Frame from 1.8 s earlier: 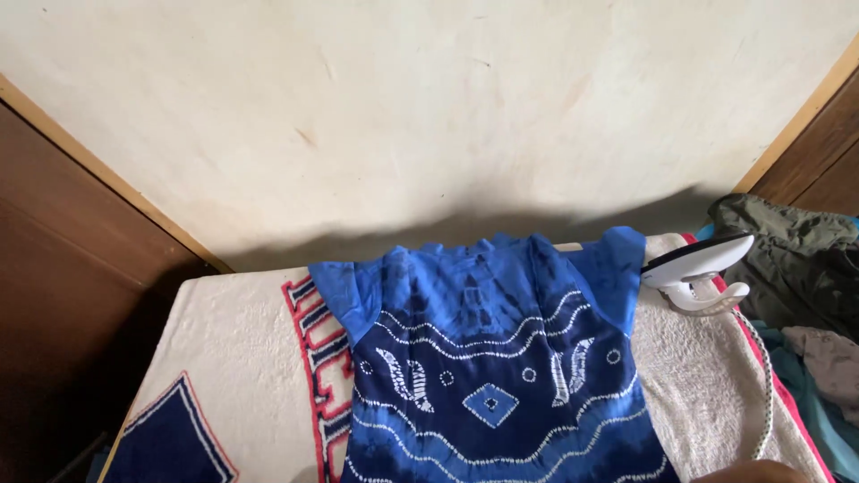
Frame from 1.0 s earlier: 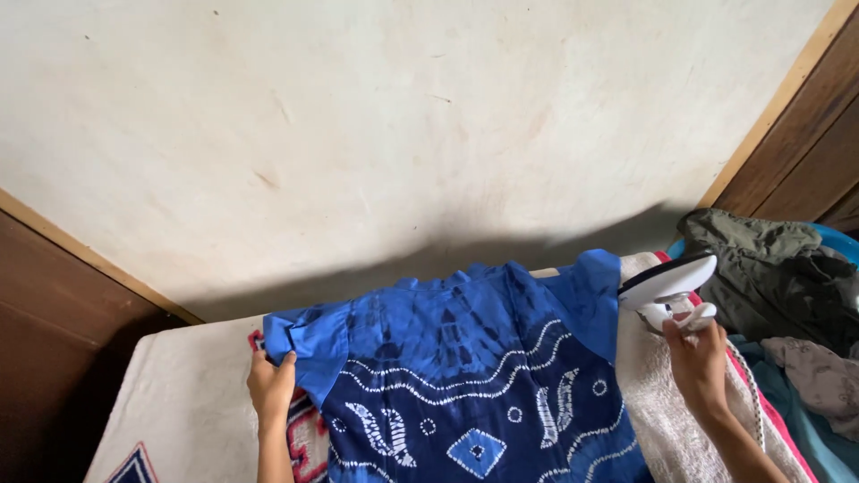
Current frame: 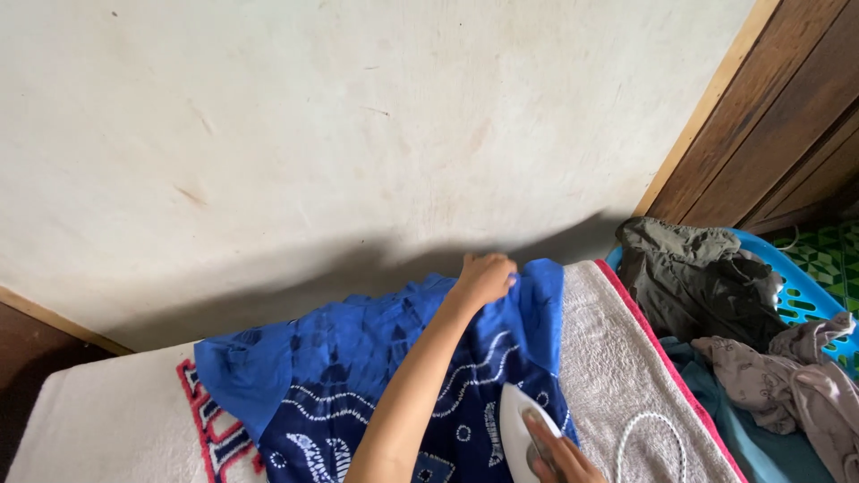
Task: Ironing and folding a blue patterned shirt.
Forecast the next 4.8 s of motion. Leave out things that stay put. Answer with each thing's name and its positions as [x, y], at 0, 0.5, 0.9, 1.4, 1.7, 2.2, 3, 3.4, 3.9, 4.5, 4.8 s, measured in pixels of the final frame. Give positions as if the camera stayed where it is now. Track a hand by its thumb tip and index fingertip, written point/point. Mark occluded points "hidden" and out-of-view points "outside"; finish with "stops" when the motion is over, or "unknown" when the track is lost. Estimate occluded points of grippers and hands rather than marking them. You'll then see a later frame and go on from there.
blue patterned shirt: [376, 396] [419, 424] stops
white clothes iron: [530, 436] [508, 310] [526, 464] [480, 308] [496, 411] [464, 381] [400, 350] [368, 335] [352, 363] [326, 405] [340, 477]
left hand: [508, 286]/[504, 280] [434, 287]/[409, 282] [392, 295]/[379, 288] [297, 359]/[243, 364] [270, 380]/[254, 386] [244, 382]/[237, 378] [274, 398]/[254, 371] [270, 390]/[257, 368] [270, 396]/[261, 374] stops
right hand: [534, 449]/[533, 407] [494, 293]/[496, 266] [526, 455]/[515, 413] [464, 294]/[464, 264] [486, 411]/[470, 375] [455, 376]/[438, 339] unknown

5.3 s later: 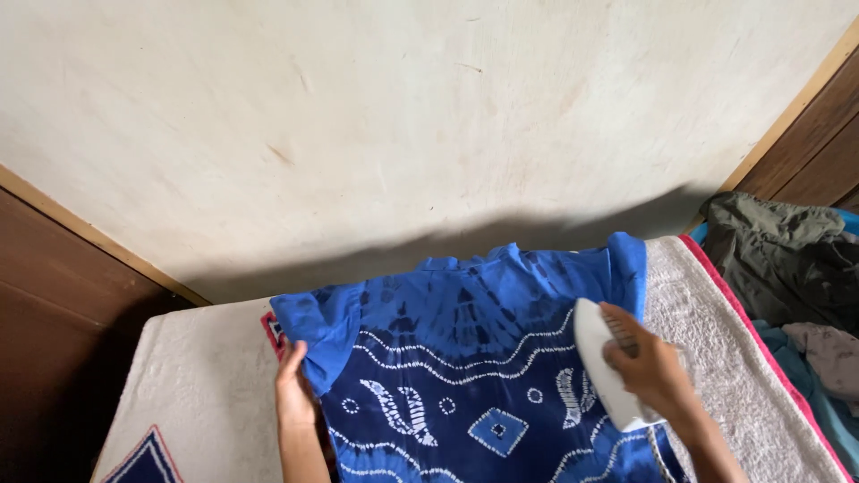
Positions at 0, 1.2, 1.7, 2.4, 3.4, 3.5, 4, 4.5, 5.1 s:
blue patterned shirt: [486, 389] [493, 395] [499, 407] [460, 375] [466, 367] [469, 361] [458, 341] [445, 345] [456, 343]
white clothes iron: [615, 362] [731, 301] stops
left hand: [304, 342]/[305, 323] [289, 328]/[224, 347] [334, 302]/[319, 269] [204, 235]/[175, 231] outside [348, 454]/[292, 476] [287, 361]/[256, 316] [228, 454]/[237, 457] [244, 433]/[250, 426]
right hand: [596, 348]/[600, 308] [699, 357]/[732, 338] [350, 481]/[343, 461] [447, 311]/[443, 290] [662, 455]/[634, 435] [663, 454]/[639, 438] [616, 348]/[618, 315] [640, 358]/[635, 345] [649, 430]/[622, 397]

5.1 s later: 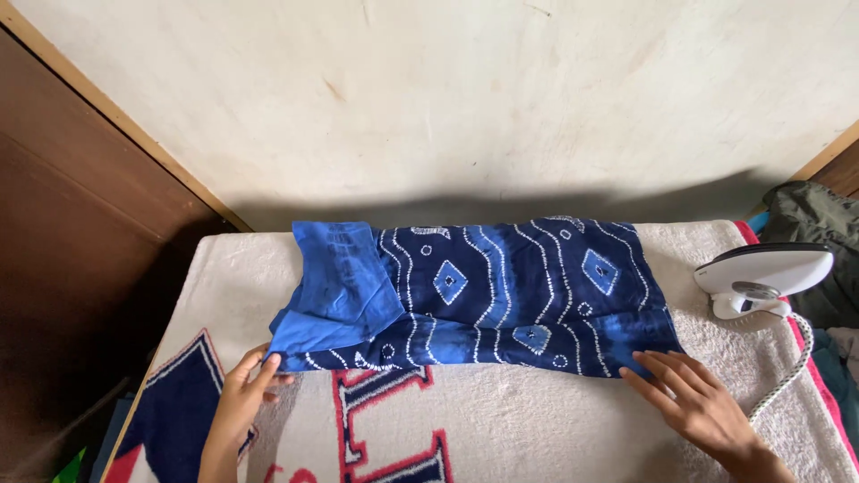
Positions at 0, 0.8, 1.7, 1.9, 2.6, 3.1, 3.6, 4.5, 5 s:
blue patterned shirt: [472, 301] [469, 303] [478, 297] [476, 300] [465, 260] [507, 260] [510, 341] [515, 325] [516, 332]
left hand: [274, 356]/[278, 352] [278, 357]/[276, 354] [305, 325]/[297, 296] [315, 382]/[319, 349] [262, 265]/[284, 234] [238, 314]/[247, 282] [316, 465]/[328, 418] [338, 249]/[331, 258] [405, 258]/[403, 245]
right hand: [652, 398]/[629, 364] [633, 384]/[631, 371] [589, 319]/[595, 302] [606, 394]/[589, 362] [652, 278]/[643, 265] [778, 319]/[761, 285] [716, 452]/[683, 415] [570, 412]/[555, 372] [567, 367]/[570, 313]

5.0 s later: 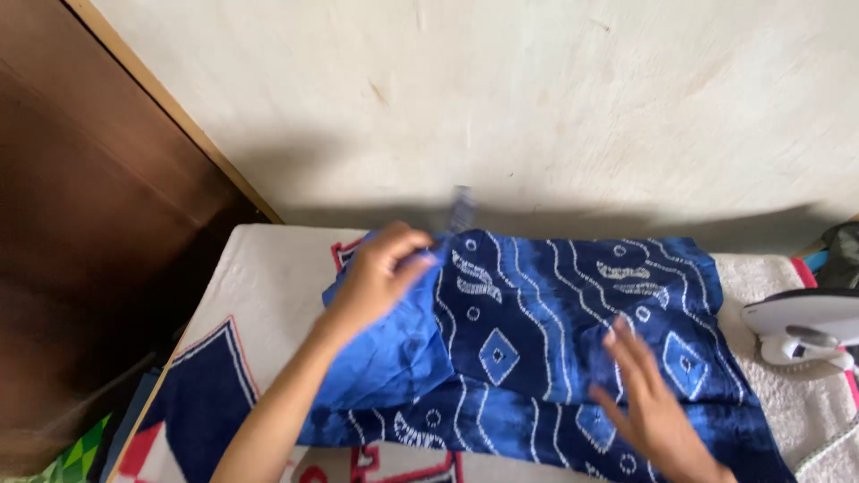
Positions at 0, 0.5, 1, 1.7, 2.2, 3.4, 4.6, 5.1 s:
blue patterned shirt: [537, 356] [532, 358] [524, 349] [517, 364] [534, 350] [506, 353] [515, 388] [478, 378]
left hand: [432, 265]/[432, 252] [351, 416]/[357, 375] [322, 411]/[325, 397] [308, 381]/[291, 391] [329, 435]/[316, 402] [303, 374]/[295, 385] [517, 378]/[518, 355] [547, 349]/[570, 353]
right hand: [585, 399]/[595, 343] [632, 390]/[595, 369] [600, 399]/[592, 365] [498, 340]/[490, 327] [444, 340]/[437, 332] [726, 440]/[762, 420] [716, 381]/[696, 371] [611, 440]/[589, 417]

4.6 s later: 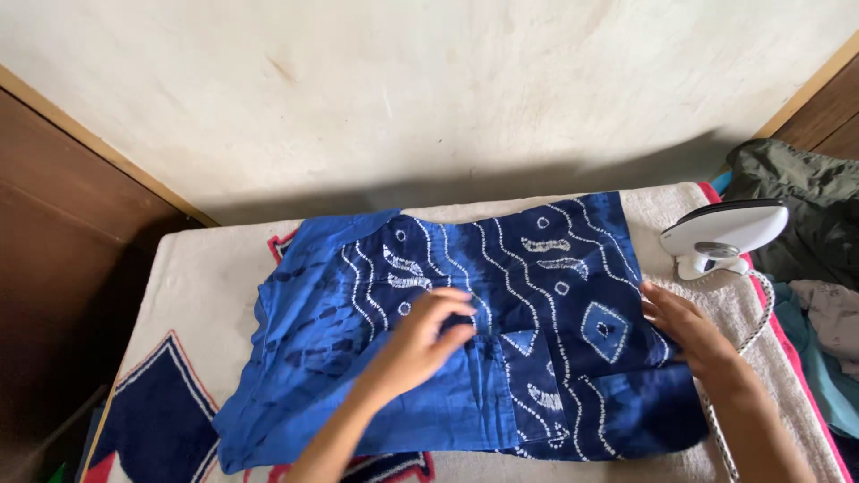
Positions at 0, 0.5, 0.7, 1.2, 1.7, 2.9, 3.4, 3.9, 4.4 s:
blue patterned shirt: [476, 342] [433, 340] [426, 335] [422, 341] [427, 344] [480, 339] [455, 309] [448, 313] [464, 312]
left hand: [464, 331]/[463, 309] [495, 298]/[519, 297] [474, 296]/[511, 296] [462, 295]/[507, 298] [470, 293]/[522, 297] [552, 223]/[546, 212] [623, 211]/[620, 205] [607, 207]/[599, 184] [438, 247]/[434, 229]
right hand: [652, 296]/[636, 291] [563, 370]/[541, 353] [595, 306]/[587, 297] [530, 312]/[522, 284] [615, 312]/[623, 324] [650, 309]/[648, 298] [617, 314]/[624, 298] [622, 328]/[646, 284] [585, 330]/[603, 284]

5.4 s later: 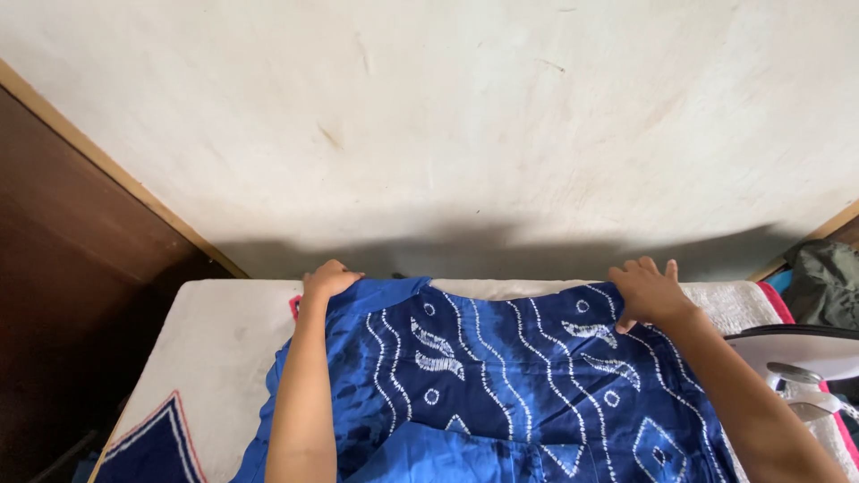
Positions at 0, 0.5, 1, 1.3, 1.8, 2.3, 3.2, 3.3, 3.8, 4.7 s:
blue patterned shirt: [490, 396] [476, 411] [477, 444] [473, 445] [478, 474] [482, 475] [485, 461] [482, 462] [503, 461] [506, 446]
left hand: [364, 274]/[345, 284] [289, 309]/[302, 282] [272, 406]/[298, 401] [274, 358]/[304, 358] [154, 412]/[253, 351] outside [397, 462]/[377, 451] [375, 444]/[353, 431] [338, 339]/[318, 352] [359, 336]/[327, 352]
right hand: [622, 334]/[609, 280] [684, 365]/[669, 357] [691, 460]/[660, 432] outside/[666, 453] outside/[586, 441] outside [520, 475]/[516, 449] [577, 473]/[558, 447] [605, 422]/[617, 385] [564, 375]/[593, 383]

